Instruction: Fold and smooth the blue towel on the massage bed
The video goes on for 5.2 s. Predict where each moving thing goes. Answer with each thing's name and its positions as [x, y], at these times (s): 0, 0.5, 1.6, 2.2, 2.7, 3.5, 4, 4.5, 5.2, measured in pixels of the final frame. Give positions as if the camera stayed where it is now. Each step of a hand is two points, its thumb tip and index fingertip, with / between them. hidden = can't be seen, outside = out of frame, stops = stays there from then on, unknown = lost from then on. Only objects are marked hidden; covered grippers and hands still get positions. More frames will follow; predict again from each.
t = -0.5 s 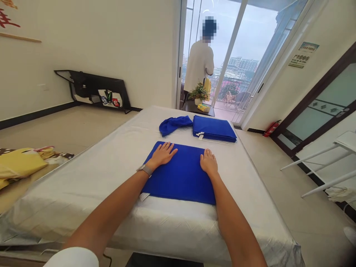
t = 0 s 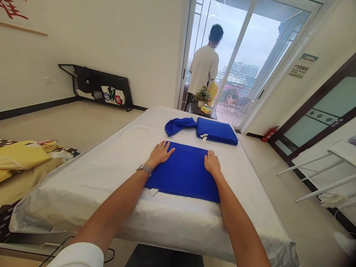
blue towel with white tag: [182, 170] [182, 170] [182, 170] [182, 170] [182, 170] [182, 170] [182, 170] [184, 166] [191, 202]
left hand: [174, 150]/[169, 143] [174, 149]/[170, 141] [163, 171]/[161, 158] [206, 186]/[205, 173] [163, 182]/[164, 167] [160, 191]/[160, 189] [161, 191]/[161, 192] [159, 189]/[160, 186] [133, 194]/[143, 185]
right hand: [206, 156]/[209, 151] [204, 162]/[208, 156] [205, 167]/[208, 158] [204, 183]/[208, 173] [203, 182]/[209, 173] [209, 200]/[206, 198] [211, 198]/[208, 199] [213, 184]/[210, 183] [252, 223]/[248, 216]

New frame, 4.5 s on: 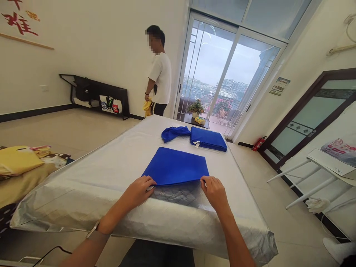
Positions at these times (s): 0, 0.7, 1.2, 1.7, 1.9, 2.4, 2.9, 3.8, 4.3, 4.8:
blue towel with white tag: [179, 166] [182, 189] [200, 198] [213, 184] [202, 165] [214, 119] [208, 136] stops
blue towel with white tag: [175, 133] [175, 133] [175, 133] [175, 133] [175, 133] [175, 133] [175, 133] [176, 129] [178, 126] [175, 156]
left hand: [155, 187]/[157, 185] [137, 183]/[145, 177] [143, 168]/[152, 163] [159, 144]/[169, 142] [184, 129]/[187, 129] [198, 120]/[199, 119] [194, 140]/[195, 141] [175, 123]/[173, 126] [173, 113]/[177, 117] [167, 135]/[169, 140]
right hand: [203, 181]/[201, 181] [228, 201]/[226, 198] [265, 207]/[266, 207] [271, 184]/[272, 185] [236, 147]/[239, 150] [235, 129]/[234, 128] [226, 147]/[225, 146] [221, 146]/[219, 146] [196, 149]/[196, 144] [192, 158]/[190, 162]

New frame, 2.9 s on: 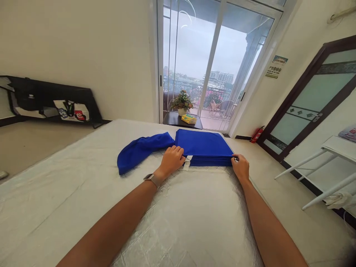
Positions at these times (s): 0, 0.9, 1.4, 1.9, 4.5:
blue towel with white tag: [144, 149] [144, 143] [52, 183] outside hidden
left hand: [180, 155]/[183, 156] [142, 131]/[142, 134] [57, 116]/[109, 125] [86, 182]/[105, 185] unknown
right hand: [234, 157]/[232, 155] [225, 158]/[223, 157] [180, 194]/[182, 176] outside/[163, 261] unknown

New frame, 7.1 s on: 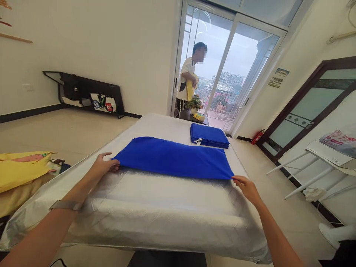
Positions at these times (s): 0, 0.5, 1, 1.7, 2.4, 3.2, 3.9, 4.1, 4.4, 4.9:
blue towel with white tag: [174, 158] [175, 166] stops
left hand: [121, 161]/[115, 154] [120, 172]/[118, 174] [142, 148]/[143, 148] unknown
right hand: [234, 179]/[232, 179] [238, 192]/[235, 191] [210, 164]/[207, 165] [203, 157]/[206, 153] [194, 153]/[196, 149] [219, 160]/[224, 157] unknown

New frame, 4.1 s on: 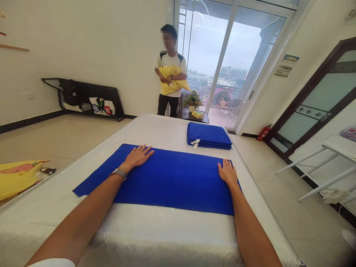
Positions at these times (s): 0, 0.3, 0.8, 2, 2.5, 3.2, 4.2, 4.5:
left hand: [152, 153]/[150, 147] [133, 150]/[129, 144] [134, 149]/[131, 144] [166, 161]/[167, 153] [128, 162]/[125, 153] [116, 163]/[113, 154] [168, 183]/[168, 168] [154, 188]/[153, 172]
right hand: [219, 164]/[225, 160] [219, 164]/[225, 160] [193, 158]/[197, 153] [221, 163]/[225, 158] unknown

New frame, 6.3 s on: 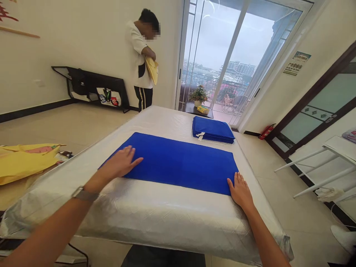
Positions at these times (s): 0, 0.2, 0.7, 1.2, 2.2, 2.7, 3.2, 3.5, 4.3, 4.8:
left hand: [143, 162]/[139, 153] [178, 171]/[178, 158] [140, 158]/[136, 148] [129, 156]/[122, 147] [126, 156]/[122, 147] [183, 154]/[182, 147] [175, 146]/[173, 140] [149, 139]/[148, 134] stops

